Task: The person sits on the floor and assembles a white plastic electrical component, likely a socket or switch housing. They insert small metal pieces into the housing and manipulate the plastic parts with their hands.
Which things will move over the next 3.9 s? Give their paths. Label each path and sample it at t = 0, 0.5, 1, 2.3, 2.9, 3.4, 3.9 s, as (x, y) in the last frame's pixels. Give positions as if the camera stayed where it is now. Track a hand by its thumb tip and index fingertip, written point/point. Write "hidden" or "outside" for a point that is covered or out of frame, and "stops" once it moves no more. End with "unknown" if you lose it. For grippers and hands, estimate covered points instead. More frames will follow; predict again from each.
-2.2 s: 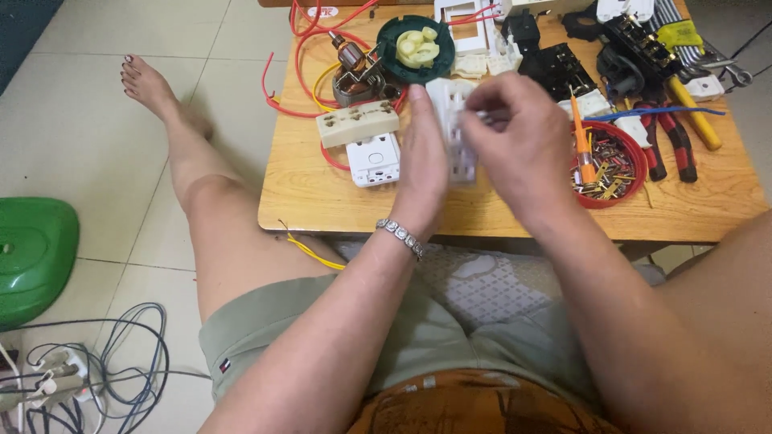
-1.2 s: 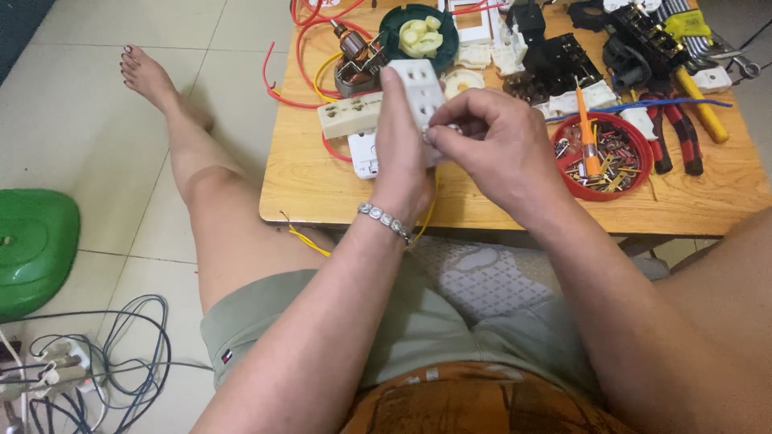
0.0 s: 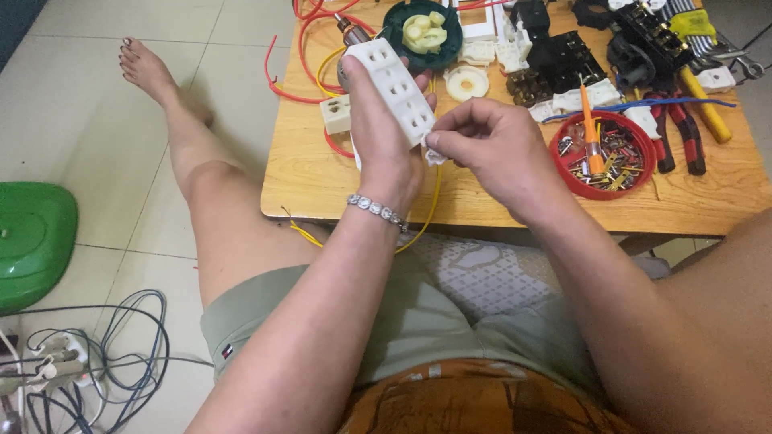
white three-outlet socket housing: (394, 92) (395, 92) (408, 92) (468, 125) (474, 132) (445, 116) (467, 136)
crumpled white tissue: (432, 153) (432, 154) (464, 133) (481, 83) (487, 86) (494, 102) (484, 85)
left hand: (342, 65)/(386, 51) (344, 70)/(383, 51) (350, 69)/(407, 55) (458, 86)/(448, 54) (467, 91)/(454, 60) (414, 83)/(434, 78) (450, 95)/(478, 108)
right hand: (437, 142)/(436, 137) (434, 138)/(434, 133) (473, 121)/(475, 106) (493, 87)/(497, 79) (501, 95)/(507, 90) (503, 91)/(504, 87) (491, 91)/(490, 76)

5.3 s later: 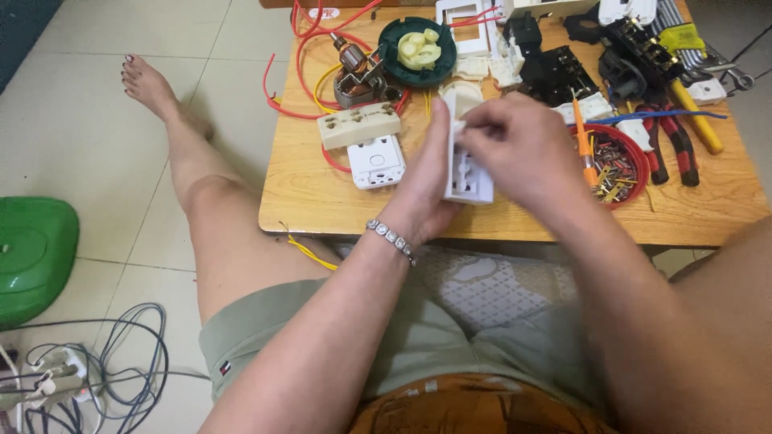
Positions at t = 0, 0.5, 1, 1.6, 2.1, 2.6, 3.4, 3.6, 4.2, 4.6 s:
white three-outlet socket housing: (466, 154) (473, 150) (472, 141) (461, 145) (462, 147) (466, 137) (459, 138) (464, 132) (466, 140) (478, 143)
crumpled white tissue: (460, 128) (468, 115) (477, 100) (456, 118) (460, 124) (487, 102) (479, 97) (477, 96) (480, 101) (483, 104)
left hand: (432, 95)/(483, 123) (447, 100)/(495, 120) (437, 96)/(485, 109) (427, 99)/(473, 104) (433, 103)/(475, 122) (432, 95)/(480, 112) (446, 72)/(459, 114) (429, 89)/(479, 99) (437, 98)/(482, 112) (446, 103)/(489, 117)
right hand: (470, 139)/(465, 130) (481, 109)/(483, 99) (479, 113)/(482, 103) (464, 129)/(458, 112) (469, 135)/(469, 129) (499, 104)/(504, 102) (472, 136)/(471, 130) (493, 97)/(486, 101) (473, 107)/(470, 90) (493, 102)/(501, 101)

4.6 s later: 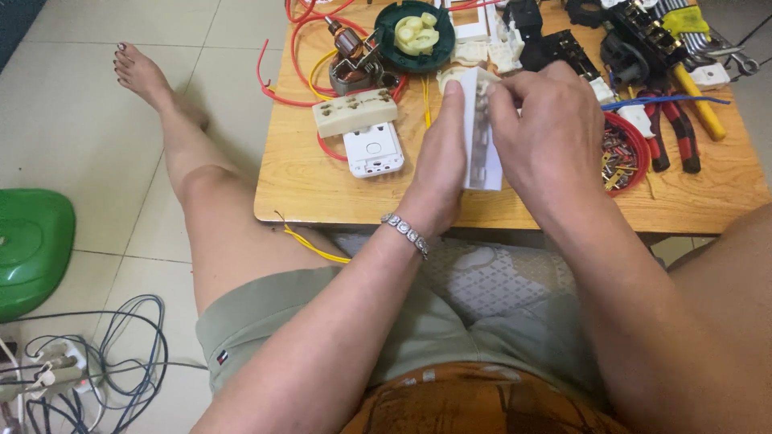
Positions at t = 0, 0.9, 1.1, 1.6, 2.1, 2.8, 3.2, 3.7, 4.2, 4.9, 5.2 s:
white three-outlet socket housing: (481, 130) (474, 130) (480, 122) (479, 122) (476, 118) (475, 123) (474, 125) (457, 120) (465, 123) (441, 114) (443, 100)
crumpled white tissue: (487, 89) (484, 84) (483, 83) (488, 76) (486, 68) (481, 76) (490, 69) (463, 114) (466, 118) (472, 121) (457, 132)
left hand: (448, 88)/(493, 104) (447, 83)/(494, 101) (444, 80)/(488, 74) (446, 78)/(493, 77) (445, 76)/(489, 58) (447, 77)/(495, 88) (433, 83)/(483, 85) (424, 85)/(467, 85) (427, 84)/(478, 95) (398, 77)/(448, 80) (408, 68)/(451, 70)
right hand: (498, 88)/(506, 87) (477, 89)/(475, 78) (496, 76)/(502, 82) (495, 79)/(500, 75) (494, 69)/(505, 74) (483, 82)/(489, 69) (499, 74)/(496, 74) (460, 123)/(454, 99) (480, 121)/(478, 119) (485, 124)/(493, 124) (462, 143)/(462, 136)

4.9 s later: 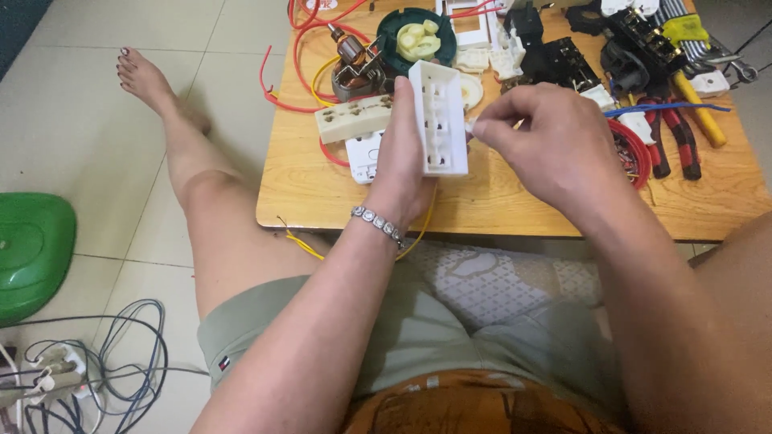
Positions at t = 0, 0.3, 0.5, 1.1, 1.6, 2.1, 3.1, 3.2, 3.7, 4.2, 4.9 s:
white three-outlet socket housing: (440, 119) (443, 106) (443, 108) (451, 113) (449, 112) (445, 111) (440, 114) (447, 112) (439, 104) (436, 91) (459, 78)
crumpled white tissue: (472, 127) (457, 138) (447, 145) (452, 143) (455, 141) (453, 136) (444, 147) (443, 148) (442, 131) (431, 156) hidden
left hand: (398, 83)/(448, 86) (408, 75)/(450, 76) (400, 73)/(446, 78) (425, 73)/(460, 51) (416, 72)/(449, 65) (410, 73)/(450, 83) (398, 81)/(442, 58) (402, 76)/(451, 65) (394, 66)/(449, 59) (402, 54)/(439, 24) (442, 59)/(462, 13)
right hand: (484, 130)/(492, 130) (461, 149)/(461, 142) (458, 147)/(459, 146) (470, 122)/(466, 113) (464, 147)/(469, 151) (463, 146)/(459, 127) (439, 149)/(437, 141) (449, 140)/(451, 136) (464, 137)/(464, 131) (442, 157)/(443, 154) (456, 145)/(459, 150)

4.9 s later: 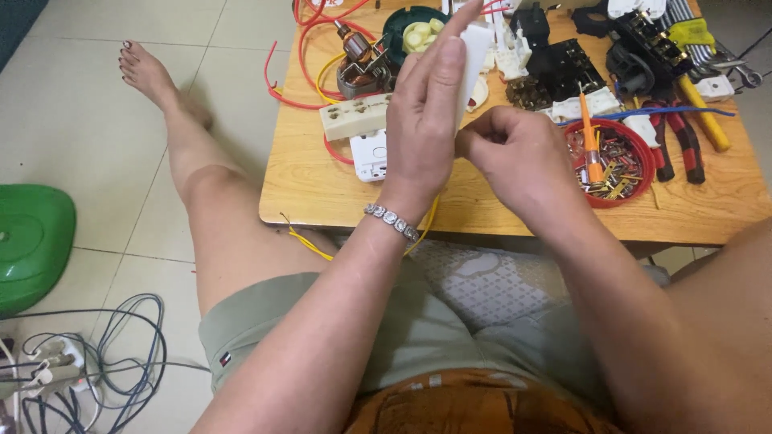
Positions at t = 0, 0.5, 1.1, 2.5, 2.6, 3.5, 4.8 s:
white three-outlet socket housing: (470, 75) (477, 79) (474, 80) (482, 79) (477, 78) (403, 79) (467, 130)
crumpled white tissue: hidden hidden hidden hidden (462, 172) (503, 97) (483, 114)
left hand: (455, 55)/(475, 9) (463, 63)/(476, 19) (459, 65)/(476, 21) (469, 64)/(486, 16) (457, 61)/(481, 16) (344, 56)/(399, 28) (438, 80)/(476, 100)
right hand: (464, 143)/(466, 149) (466, 143)/(474, 132) (451, 138)/(453, 136) (454, 142)/(440, 147) (455, 151)/(434, 146) (510, 84)/(498, 85) (501, 116)/(498, 99)

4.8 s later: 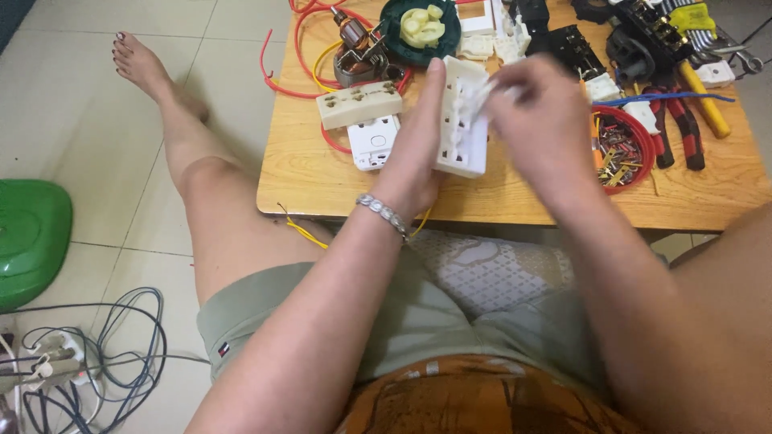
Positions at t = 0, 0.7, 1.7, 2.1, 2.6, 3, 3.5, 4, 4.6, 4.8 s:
white three-outlet socket housing: (463, 118) (381, 83) (402, 59) (439, 46) stops
crumpled white tissue: (480, 101) (523, 54) (547, 48) (579, 38) (587, 28) (540, 64) (523, 78) (516, 85) (514, 93) (499, 91)
round cream plastic cover: (474, 73) (474, 73) (474, 73) (474, 73) (491, 53) (548, 66) (538, 49) (519, 84) (528, 93) (525, 92)
left hand: (434, 67)/(473, 88) (368, 61)/(350, 37) (377, 65)/(373, 66) (443, 53)/(446, 27) (454, 67)/(449, 75) (496, 101)/(495, 95) (511, 99)/(517, 70) (485, 101)/(494, 95) (511, 124)/(499, 64) (510, 123)/(499, 61)
right hand: (498, 103)/(495, 86) (545, 68)/(542, 55) (563, 56)/(565, 42) (596, 45)/(599, 29) (604, 36)/(607, 20) (554, 69)/(546, 56) (534, 80)/(530, 69) (525, 89)/(536, 61) (534, 95)/(530, 78) (508, 99)/(512, 84)

